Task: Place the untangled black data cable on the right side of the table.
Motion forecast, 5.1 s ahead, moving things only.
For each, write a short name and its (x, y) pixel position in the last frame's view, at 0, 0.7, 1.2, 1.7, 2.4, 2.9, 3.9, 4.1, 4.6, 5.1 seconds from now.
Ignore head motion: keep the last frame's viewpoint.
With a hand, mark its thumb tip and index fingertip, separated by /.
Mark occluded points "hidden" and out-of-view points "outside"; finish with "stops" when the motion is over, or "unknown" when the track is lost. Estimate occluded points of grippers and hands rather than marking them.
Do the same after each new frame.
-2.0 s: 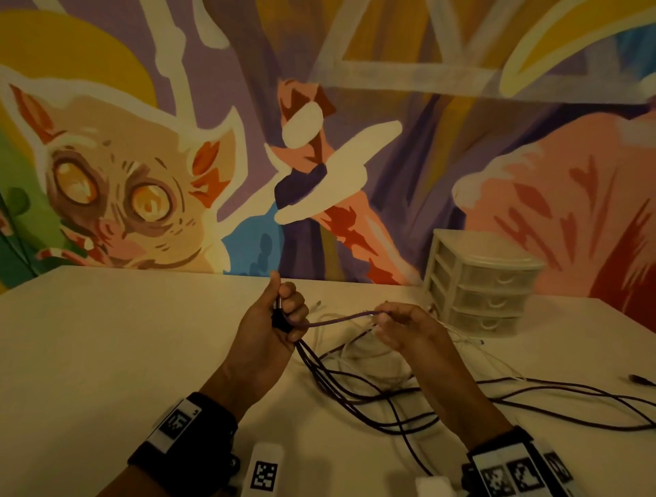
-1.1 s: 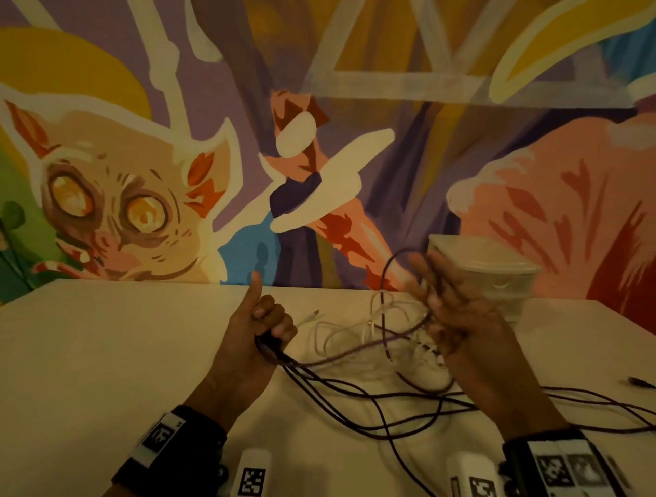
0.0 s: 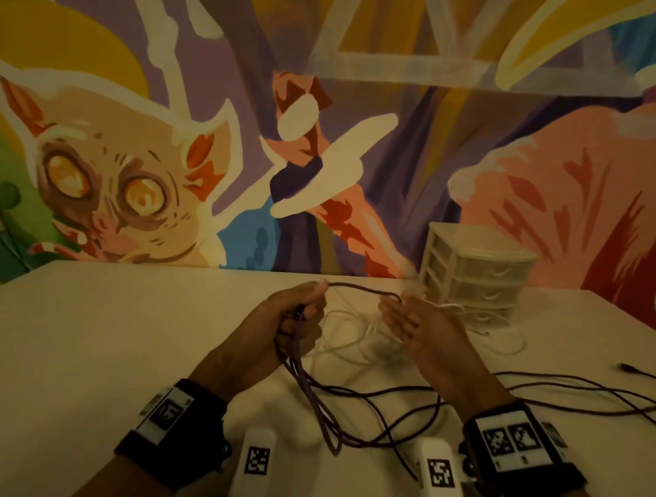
bundle of black data cables: (333, 415) (333, 411) (332, 416) (333, 418) (347, 421) (345, 410) (377, 417) (328, 391) (356, 457) outside
left hand: (325, 286)/(308, 315) (332, 301)/(343, 320) (316, 288)/(334, 318) (316, 280)/(335, 327) (356, 327)/(340, 359) (333, 290)/(329, 327) (253, 249)/(273, 293) (245, 241)/(269, 283) (388, 317)/(361, 353) outside/(528, 489)
right hand: (406, 291)/(396, 287) (394, 313)/(381, 319) (433, 275)/(425, 250) (362, 348)/(342, 332) (415, 270)/(392, 271) (433, 282)/(423, 270) (467, 322)/(456, 306) (354, 489)/(354, 413) (400, 274)/(405, 272) (448, 267)/(449, 265)

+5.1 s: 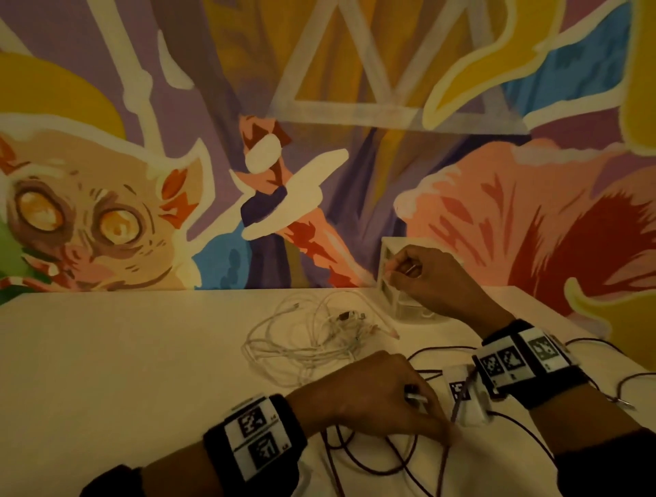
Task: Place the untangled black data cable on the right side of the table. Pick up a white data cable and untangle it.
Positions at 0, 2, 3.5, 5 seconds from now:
bundle of black data cables: (384, 461) (396, 360) (297, 354) (355, 401)
white data cable: (308, 348) (308, 348) (308, 348) (335, 348)
left hand: (452, 427)/(441, 424) (263, 237)/(274, 278) (250, 291)/(262, 302) (282, 308)/(276, 327)
right hand: (389, 275)/(390, 274) (527, 340)/(545, 312) (306, 349)/(305, 376) (361, 333)/(363, 336)

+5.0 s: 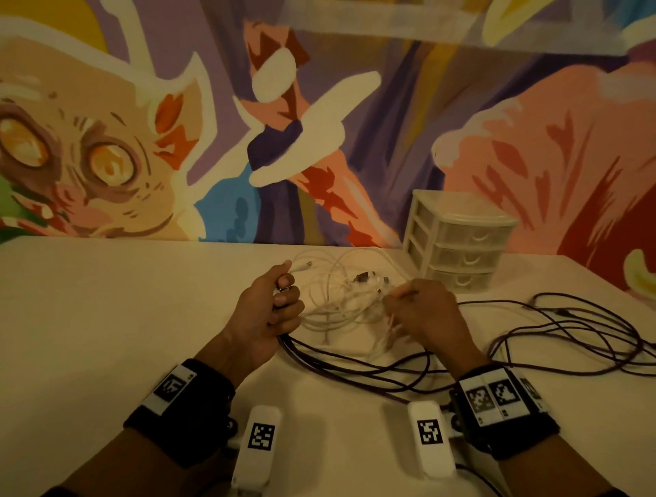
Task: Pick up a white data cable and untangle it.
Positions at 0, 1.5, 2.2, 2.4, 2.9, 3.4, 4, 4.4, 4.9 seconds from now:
bundle of black data cables: (374, 379) (374, 381) (370, 373) (375, 366) (377, 359) (374, 360) (366, 349) (370, 354) (380, 357)
white data cable: (354, 318) (361, 294) (312, 309) (333, 286) (343, 300) (359, 282) (365, 300) (376, 266) (381, 289)
left hand: (291, 264)/(282, 287) (297, 253)/(323, 276) (240, 232)/(268, 280) (225, 222)/(252, 283) (198, 211)/(228, 280) (201, 208)/(223, 279) (180, 206)/(208, 274) (192, 206)/(216, 267) (303, 231)/(302, 260)
right hand: (384, 299)/(386, 303) (406, 246)/(415, 238) (345, 328)/(345, 314) (381, 279)/(391, 285) (398, 296)/(386, 283) (423, 254)/(423, 235) (467, 274)/(466, 297) (455, 238)/(441, 226) (427, 296)/(422, 297)

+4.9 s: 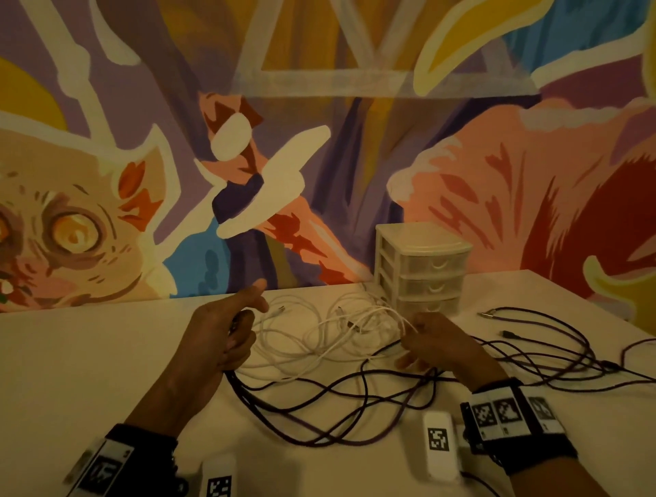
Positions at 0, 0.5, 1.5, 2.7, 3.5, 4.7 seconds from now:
bundle of black data cables: (348, 405) (375, 397) (347, 388) (346, 377) (349, 385) (292, 402)
white data cable: (343, 333) (372, 283) (351, 287) (380, 215) (387, 224) (276, 376)
left hand: (260, 285)/(264, 314) (376, 285)/(367, 270) (344, 233)/(361, 233) (306, 234)/(315, 250) (349, 251)/(331, 274) (313, 150)/(319, 236)
right hand: (397, 330)/(393, 332) (383, 300)/(375, 296) (348, 341)/(341, 332) (462, 251)/(445, 257) (472, 241)/(459, 248) (347, 355)/(376, 345)

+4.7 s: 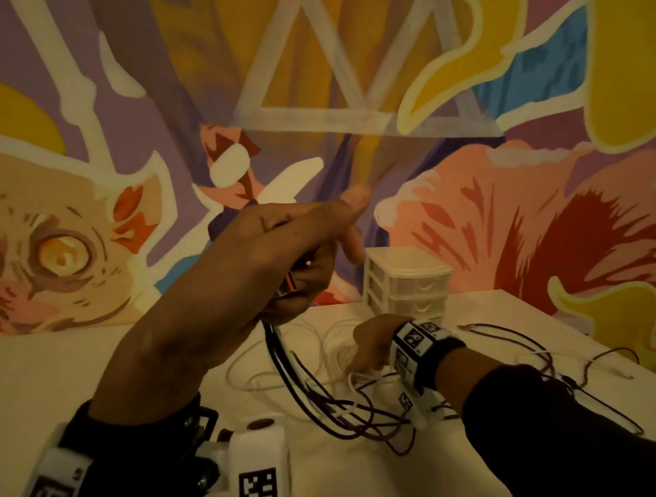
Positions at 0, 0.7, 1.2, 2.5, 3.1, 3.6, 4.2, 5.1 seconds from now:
bundle of black data cables: (338, 410) (314, 382) (336, 286) (319, 432) (330, 433) (320, 437) (318, 435) (322, 412)
white data cable: (323, 389) (283, 348) (336, 288) (306, 421) (299, 423) (300, 434) (297, 422) (315, 389)
thin white data cable: (382, 341) (382, 341) (382, 341) (291, 322) (322, 303) (273, 333) (266, 349) (280, 347)
left hand: (349, 204)/(352, 271) (254, 177)/(260, 231) (149, 168)/(168, 224) (203, 319)/(229, 348) (214, 314)/(228, 348) (213, 323)/(240, 349) (211, 309)/(238, 347) (172, 305)/(205, 333)
right hand: (344, 374)/(371, 363) (317, 378)/(291, 395) (455, 280)/(472, 283) (337, 314)/(330, 307) (365, 250)/(358, 258) (290, 352)/(282, 344) (271, 370)/(275, 363) (324, 337)/(332, 342)

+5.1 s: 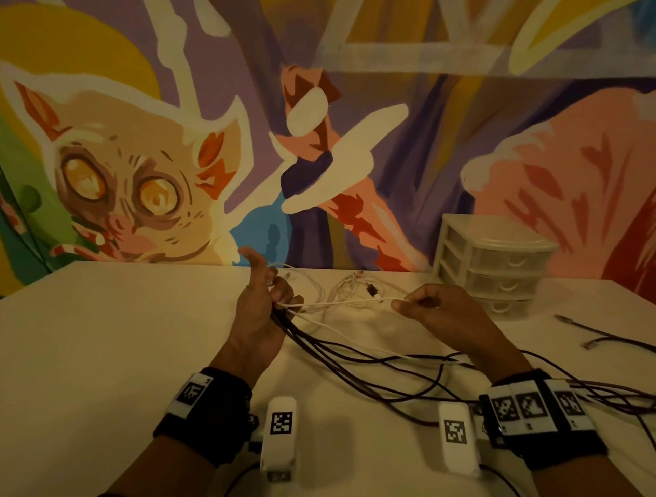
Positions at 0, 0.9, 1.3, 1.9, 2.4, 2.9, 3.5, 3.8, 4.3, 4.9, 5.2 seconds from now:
bundle of black data cables: (384, 374) (383, 393) (377, 398) (379, 405) (387, 399) (389, 389) (394, 399) (406, 395) (402, 389) (393, 390) (389, 398)
white data cable: (379, 350) (378, 386) (382, 392) (395, 399) (392, 395) (400, 383) (405, 394) (417, 388) (414, 378) (403, 386) (405, 396)
thin white data cable: (348, 301) (370, 327) (354, 322) (367, 343) (373, 286) (359, 304) (368, 249) (366, 255) (369, 252) (356, 215) (348, 302)
left hand: (246, 246)/(274, 278) (310, 259)/(320, 283) (334, 294)/(311, 313) (360, 316)/(362, 331) (331, 287)/(337, 305) (313, 273)/(315, 289) (328, 280)/(321, 295) (306, 269)/(300, 289) (284, 255)/(272, 294) (302, 260)/(289, 303) (336, 269)/(340, 321)
right hand: (392, 300)/(399, 307) (376, 325)/(358, 303) (366, 338)/(361, 329) (357, 322)/(354, 331) (431, 257)/(414, 254) (406, 293)/(407, 321) (429, 255)/(420, 261) (448, 274)/(449, 283) (489, 241)/(470, 247) (435, 266)/(446, 266) (395, 300)/(397, 290)

